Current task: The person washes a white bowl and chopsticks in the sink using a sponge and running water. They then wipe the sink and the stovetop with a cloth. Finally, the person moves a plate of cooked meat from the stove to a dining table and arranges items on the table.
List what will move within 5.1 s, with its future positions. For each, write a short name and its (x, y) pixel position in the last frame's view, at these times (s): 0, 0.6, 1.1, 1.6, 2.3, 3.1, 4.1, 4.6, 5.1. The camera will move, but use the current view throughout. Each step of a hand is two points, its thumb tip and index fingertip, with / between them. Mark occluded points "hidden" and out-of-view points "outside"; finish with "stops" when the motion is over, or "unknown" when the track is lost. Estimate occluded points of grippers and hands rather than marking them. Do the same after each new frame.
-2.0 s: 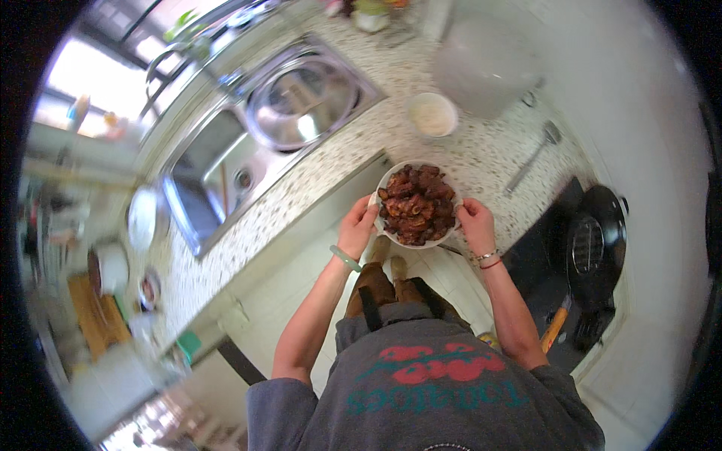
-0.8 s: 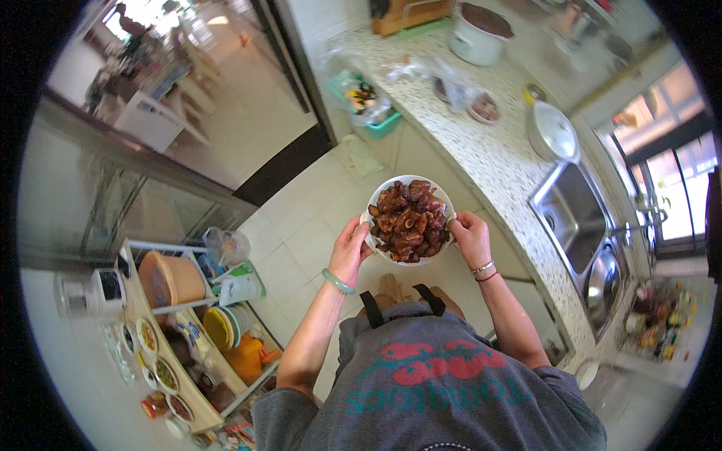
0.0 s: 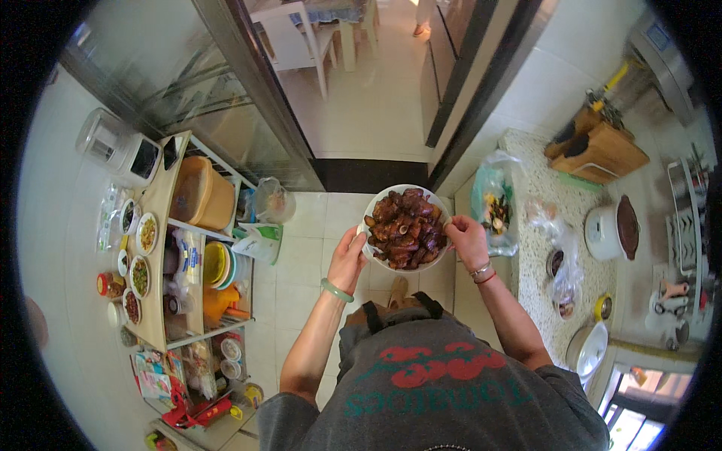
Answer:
white bowl of cooked meat: (406, 228) (377, 192) (361, 161) (381, 109) (372, 67) (344, 29) outside outside (332, 7)
pale yellow cloth: hidden hidden (327, 181) (353, 123) hidden hidden hidden hidden (332, 10)
left hand: (361, 233)/(368, 226) (335, 200)/(343, 195) (324, 169)/(330, 166) (345, 119)/(352, 118) (342, 79)/(346, 79) (322, 38)/(328, 40) (326, 8)/(329, 10) (320, 6)/(322, 8) (322, 15)/(321, 20)
right hand: (448, 224)/(446, 226) (420, 191)/(421, 194) (403, 163)/(406, 166) (418, 117)/(419, 120) (403, 72)/(405, 77) (370, 33)/(372, 37) outside/(360, 1) outside (345, 6)/(348, 8)

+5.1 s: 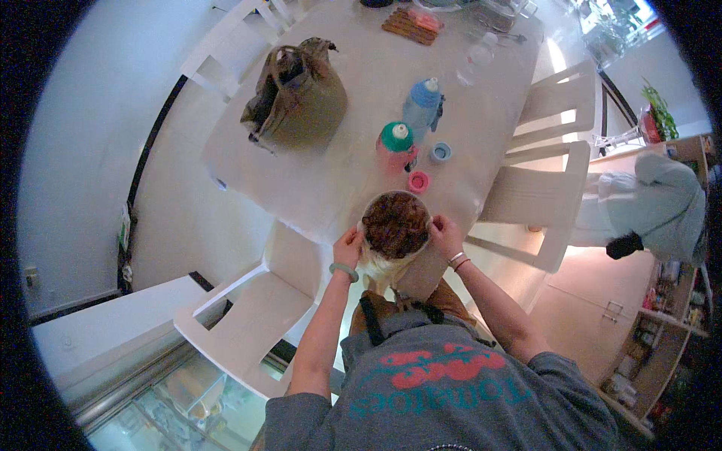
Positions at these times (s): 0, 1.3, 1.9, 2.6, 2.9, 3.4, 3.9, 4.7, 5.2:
pale yellow cloth: (384, 269) (375, 257) stops
pink bottle with green lid: (394, 148) (385, 151) (440, 22) (473, 14) (470, 24) (467, 12) stops
blue water bottle: (421, 109) (415, 111) (526, 53) (493, 29) stops
clear plastic bottle: (476, 60) (476, 60) (476, 60) (476, 60) (476, 60) (478, 58) (528, 47) (514, 34) (514, 34)
pink bottle cap: (419, 182) (419, 182) (419, 182) (419, 182) (419, 182) (419, 182) (419, 182) (420, 172) (466, 109)
blue bottle cap: (440, 153) (440, 153) (440, 153) (440, 153) (440, 153) (440, 153) (440, 153) (436, 158) (480, 116)
left hand: (362, 232)/(358, 228) (413, 156)/(378, 129) (457, 36)/(438, 9) (483, 20)/outside (484, 13)/outside (479, 8)/outside (438, 66)/(436, 62) (423, 188)/(414, 166) (472, 117)/(458, 94)
right hand: (428, 222)/(432, 223) (408, 130)/(417, 98) (521, 53)/(532, 54) (486, 28)/(501, 24) (509, 51)/(521, 41) (469, 68)/(483, 48) (515, 58)/(530, 45) (434, 182)/(424, 154) (471, 125)/(472, 105)

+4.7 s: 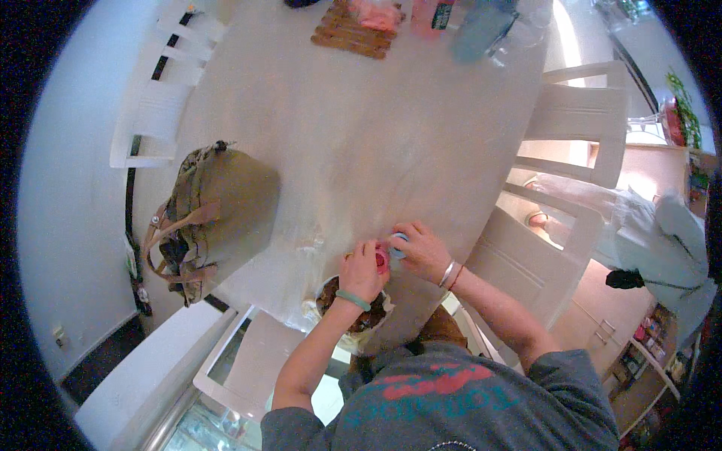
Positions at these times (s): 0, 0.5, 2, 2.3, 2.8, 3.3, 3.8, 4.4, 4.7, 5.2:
pink bottle cap: (380, 260) (440, 163) (478, 69) stops
blue bottle cap: (398, 244) (460, 174) (486, 89) stops
olive canvas handbag: (214, 220) (214, 220) (226, 206) (215, 174) (228, 32) (266, 16) stops
wooden slatted trivet: (354, 30) (354, 30) (354, 30) (354, 30) (354, 30) (346, 25) (352, 26) (331, 98) stops
plastic bag with pink contents: (375, 14) (375, 14) (375, 14) (375, 14) (375, 14) (375, 14) (375, 14) (348, 67) (359, 69) (367, 1)
left hand: (388, 269)/(376, 242) (450, 175)/(430, 138) (217, 265)/(211, 267) (196, 204)/(201, 205) (234, 71)/(212, 51) (310, 162)/(308, 150) (320, 172)/(317, 159) (323, 169)/(317, 150) stops
right hand: (400, 261)/(385, 232) (449, 181)/(452, 149) (299, 269)/(293, 221) (261, 228)/(255, 171) (289, 30)/(279, 11) (327, 34)/(331, 15) (358, 51)/(359, 34) (346, 116)/(344, 101) (374, 48)/(380, 40) (344, 106)/(339, 71)

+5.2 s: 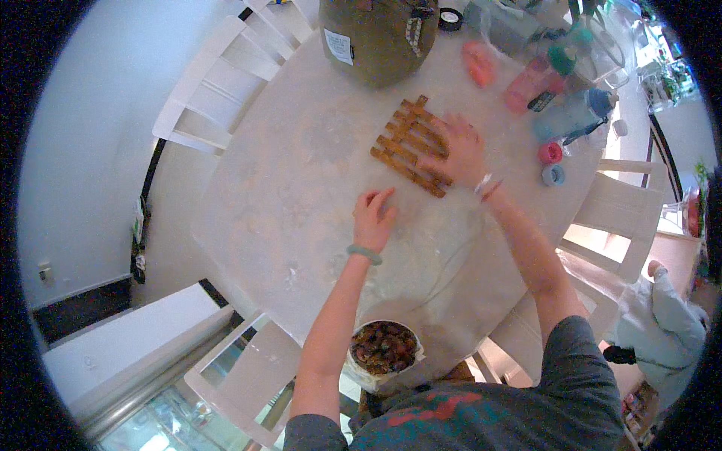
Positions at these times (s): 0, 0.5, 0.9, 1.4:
wooden slatted trivet: (419, 145) (455, 81) (467, 78) hidden
left hand: (392, 211)/(390, 191) (390, 211)/(388, 192) (387, 207)/(385, 191) (334, 344)/(331, 337)
right hand: (428, 156)/(432, 120) (451, 113)/(446, 93) (451, 116)/(451, 104) (434, 354)/(439, 351)

